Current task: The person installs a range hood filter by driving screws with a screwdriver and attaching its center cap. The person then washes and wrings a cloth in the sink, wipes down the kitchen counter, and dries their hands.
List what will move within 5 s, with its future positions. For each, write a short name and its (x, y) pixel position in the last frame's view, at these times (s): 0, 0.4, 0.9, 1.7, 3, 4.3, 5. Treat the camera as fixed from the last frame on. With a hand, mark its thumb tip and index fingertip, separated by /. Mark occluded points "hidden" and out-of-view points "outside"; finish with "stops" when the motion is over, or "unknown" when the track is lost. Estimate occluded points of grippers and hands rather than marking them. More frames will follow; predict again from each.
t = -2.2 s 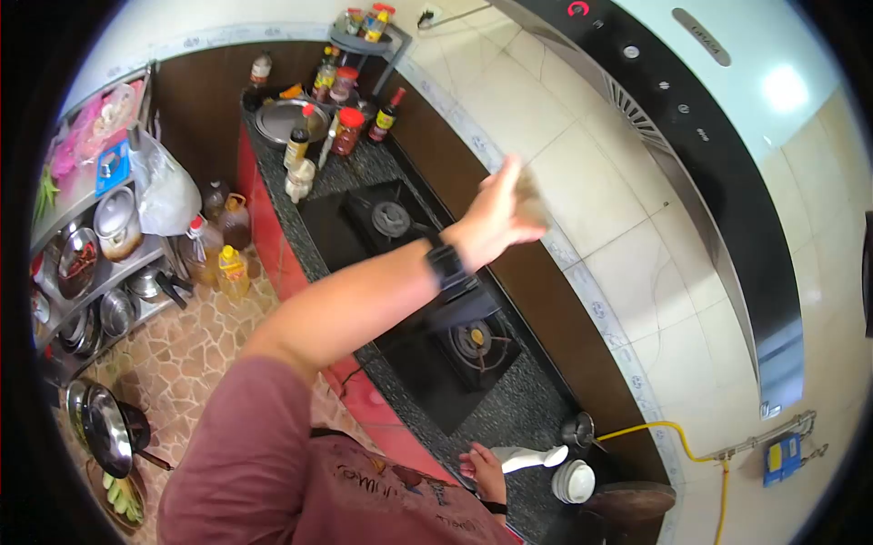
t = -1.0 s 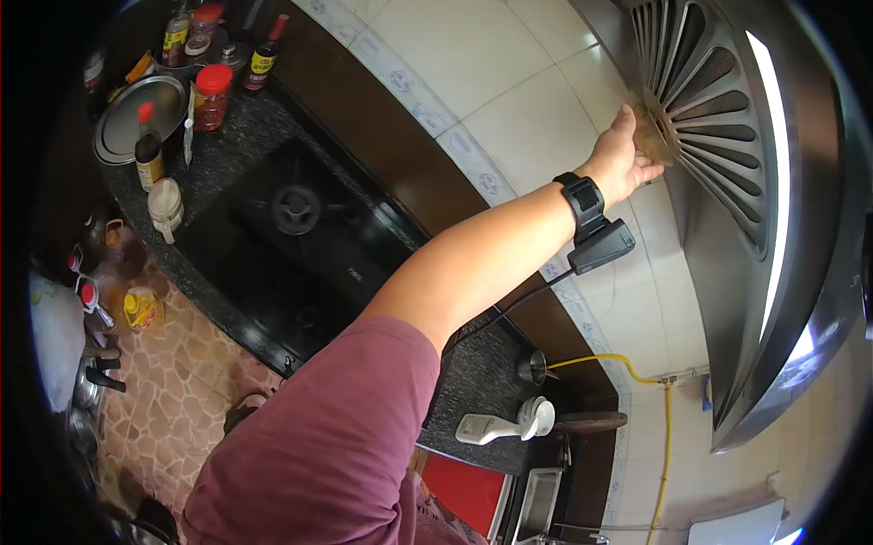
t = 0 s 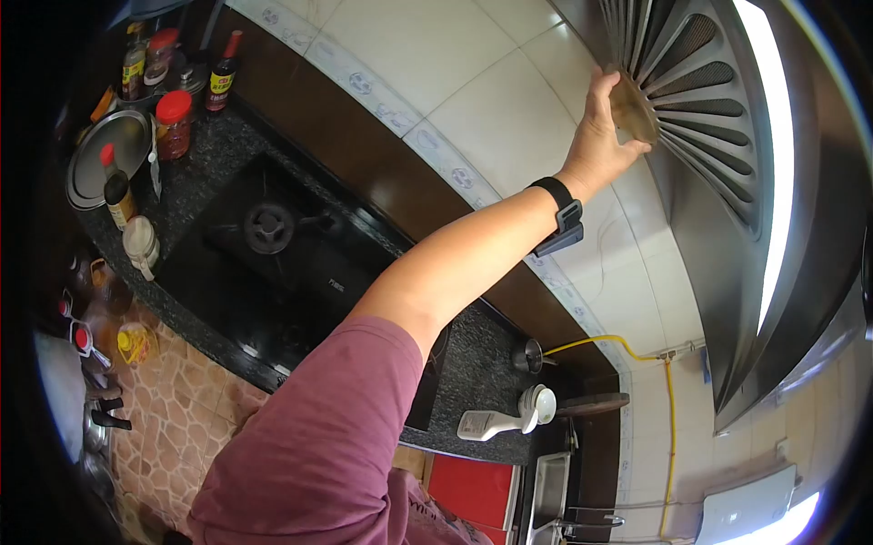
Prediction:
beige cleaning cloth: hidden hidden hidden (601, 542) (533, 485) (531, 506) (523, 500)
left hand: (643, 147)/(610, 69) (626, 98)/(578, 88) (654, 142)/(609, 93) (607, 514)/(605, 510) (539, 475)/(532, 477) (543, 506)/(539, 503) (526, 494)/(523, 491)
right hand: (451, 499)/(448, 494) (444, 507)/(440, 502) (446, 524)/(442, 518) outside (557, 510)/(553, 508) (539, 510)/(527, 505) (540, 508)/(527, 508)

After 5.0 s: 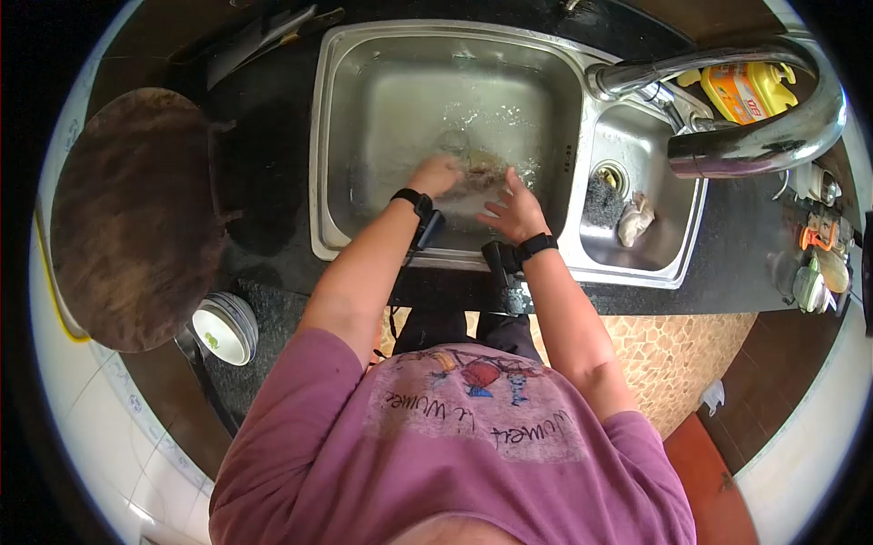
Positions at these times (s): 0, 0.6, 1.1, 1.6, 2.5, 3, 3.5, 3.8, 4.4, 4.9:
beige cleaning cloth: (479, 173) (457, 168) (488, 171) (464, 178) (478, 179) (466, 176) (501, 232) (602, 360) (708, 397) (761, 346)
left hand: (462, 168)/(454, 166) (423, 152)/(417, 154) (468, 154)/(459, 149) (471, 165)/(476, 170) (491, 189)/(482, 193) (470, 200)/(459, 198) (487, 235)/(471, 213) (585, 313)/(588, 300) (716, 403)/(722, 391) (777, 330)/(766, 329)
right hand: (512, 168)/(505, 177) (508, 172)/(512, 174) (508, 165)/(504, 153) (483, 170)/(485, 150) (499, 139)/(491, 125) (478, 162)/(471, 160) (504, 223)/(493, 203) (612, 364)/(608, 333) (712, 394)/(715, 387) (772, 349)/(771, 349)

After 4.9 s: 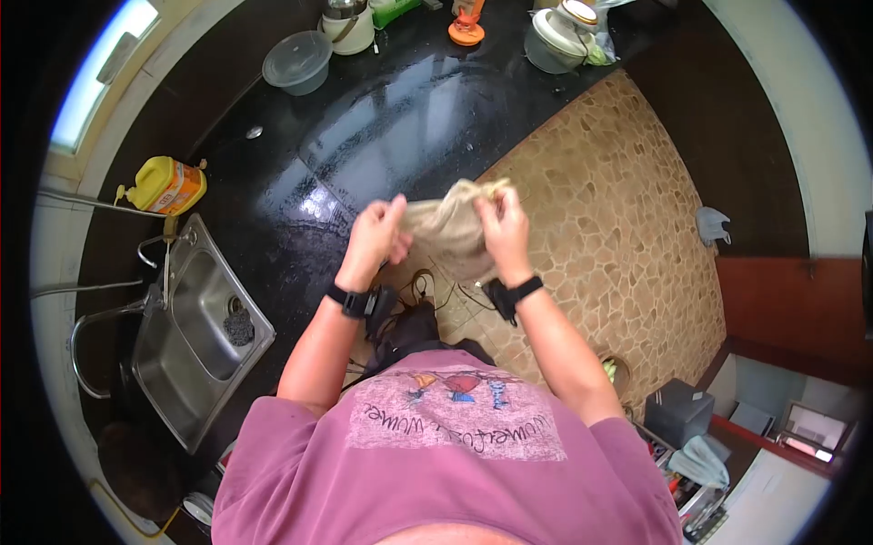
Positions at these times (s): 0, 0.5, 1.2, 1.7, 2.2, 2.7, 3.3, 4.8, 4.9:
beige cleaning cloth: (450, 226) (464, 137) (505, 31) (483, 56) (361, 98) (266, 165) (231, 218) (250, 367) (244, 384)
left hand: (402, 196)/(403, 215) (446, 179)/(445, 148) (502, 59)/(498, 42) (483, 88)/(468, 67) (390, 136)/(361, 123) (301, 198)/(276, 193) (279, 225)/(257, 226) (287, 394)/(263, 389) (276, 407)/(252, 401)
right hand: (480, 198)/(491, 194) (453, 154)/(459, 125) (491, 32)/(496, 22) (467, 61)/(482, 48) (349, 112)/(342, 90) (263, 189)/(249, 168) (234, 239)/(219, 232) (267, 384)/(246, 372) (259, 393)/(238, 381)

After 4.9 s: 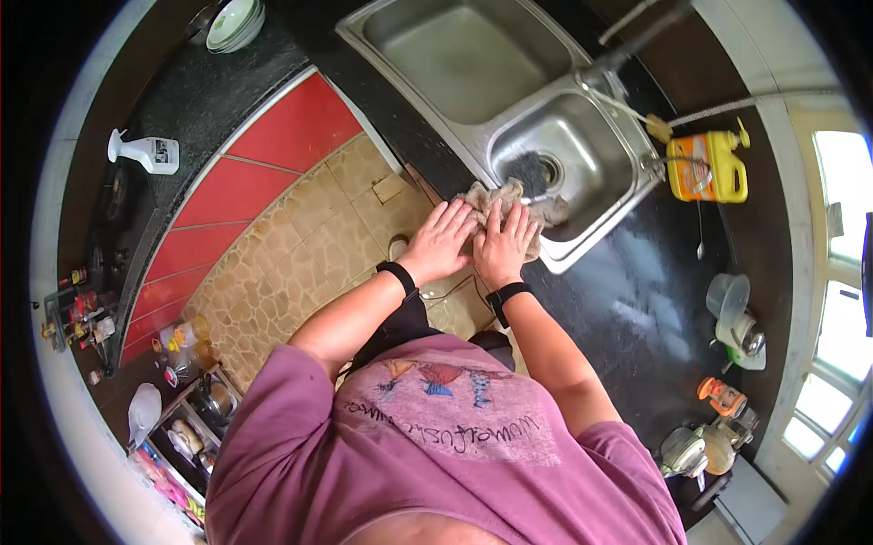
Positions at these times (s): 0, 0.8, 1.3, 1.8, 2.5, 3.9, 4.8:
beige cleaning cloth: (499, 211) (361, 62) (355, 16) outside outside outside (385, 85)
left hand: (466, 254)/(473, 216) (342, 81)/(343, 63) (335, 24)/(342, 12) (344, 11)/outside outside outside (363, 100)/(394, 91)
right hand: (483, 228)/(500, 198) (355, 75)/(369, 49) (344, 30)/(370, 14) outside outside (385, 42)/(392, 40) (360, 124)/(364, 119)

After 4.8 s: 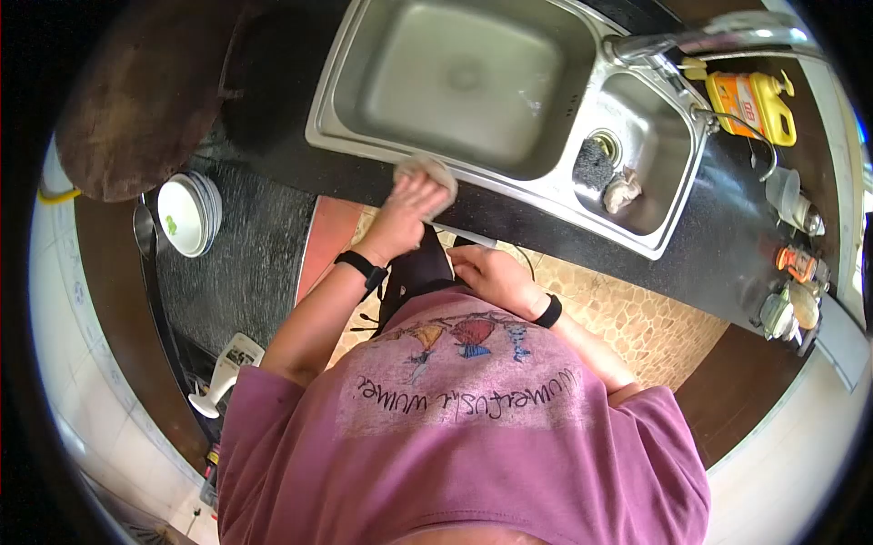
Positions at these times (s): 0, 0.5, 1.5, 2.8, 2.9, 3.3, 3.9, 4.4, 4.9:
beige cleaning cloth: (427, 181) (565, 201) (523, 75) (487, 62) (474, 65) (449, 87) (491, 94) (469, 89) (479, 101)
left hand: (417, 211)/(444, 183) (564, 183)/(591, 181) (496, 57)/(489, 50) (445, 24)/(441, 32) (424, 43)/(420, 49) (399, 59)/(384, 67) (507, 69)/(497, 70) (466, 77)/(468, 75) (452, 87)/(448, 82)
right hand: (460, 267)/(453, 251) (595, 265)/(596, 245) (595, 219)/(595, 197) (542, 77)/(542, 68) (524, 91)/(524, 83) (499, 100)/(507, 87) (504, 78)/(488, 78) (505, 87)/(500, 101) (504, 95)/(492, 94)

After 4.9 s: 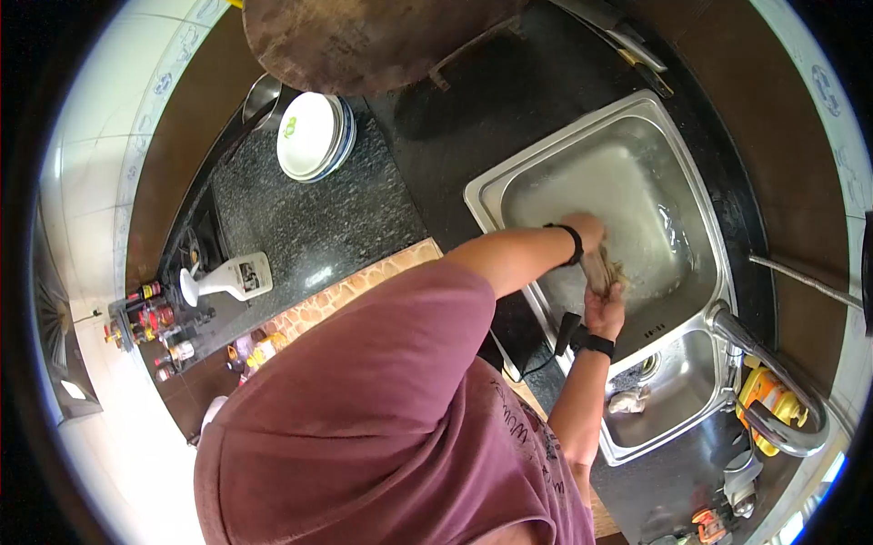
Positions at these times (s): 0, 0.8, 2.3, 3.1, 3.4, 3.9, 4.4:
beige cleaning cloth: (600, 270) (620, 283) (614, 276) hidden hidden (621, 298) (577, 367)
left hand: (593, 242)/(593, 233) (630, 259)/(607, 275) (629, 282)/(605, 282) (602, 288)/(594, 282) (592, 288)/(588, 277) (609, 321)/(607, 277) (569, 327)/(581, 328)
right hand: (620, 282)/(612, 271) (629, 278)/(627, 265) (646, 273)/(649, 258) (646, 272)/(647, 253) (628, 271)/(622, 259) (637, 298)/(637, 293) (605, 393)/(601, 387)

